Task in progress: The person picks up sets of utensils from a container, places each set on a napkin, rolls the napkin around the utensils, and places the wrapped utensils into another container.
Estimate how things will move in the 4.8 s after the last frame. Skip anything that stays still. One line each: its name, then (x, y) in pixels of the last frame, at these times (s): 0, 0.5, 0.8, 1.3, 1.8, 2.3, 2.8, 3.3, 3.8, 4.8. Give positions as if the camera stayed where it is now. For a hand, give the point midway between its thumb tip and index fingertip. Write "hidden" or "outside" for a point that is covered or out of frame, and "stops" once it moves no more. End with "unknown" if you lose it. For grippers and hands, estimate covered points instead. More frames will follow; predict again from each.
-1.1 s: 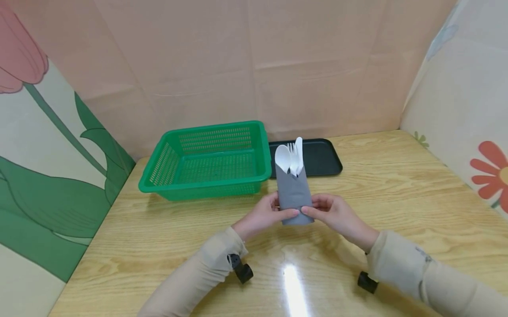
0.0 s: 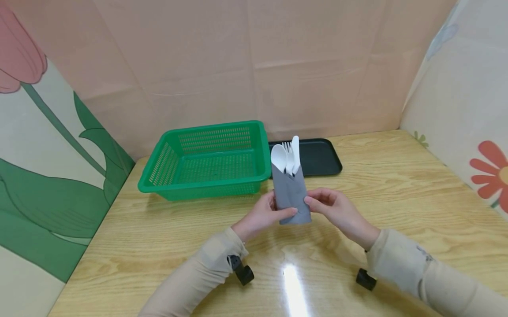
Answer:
gray napkin bundle with white plastic utensils: (290, 182) (290, 184) (288, 181) (287, 181) (283, 179) (282, 179) (280, 177) (280, 178) (270, 172) (263, 167)
left hand: (304, 199) (305, 201) (303, 198) (302, 198) (299, 195) (298, 195) (295, 192) (295, 192) (286, 186) (280, 181)
right hand: (314, 198) (315, 201) (314, 200) (314, 204) (312, 208) (312, 208) (311, 210) (310, 211) (305, 193) (283, 165)

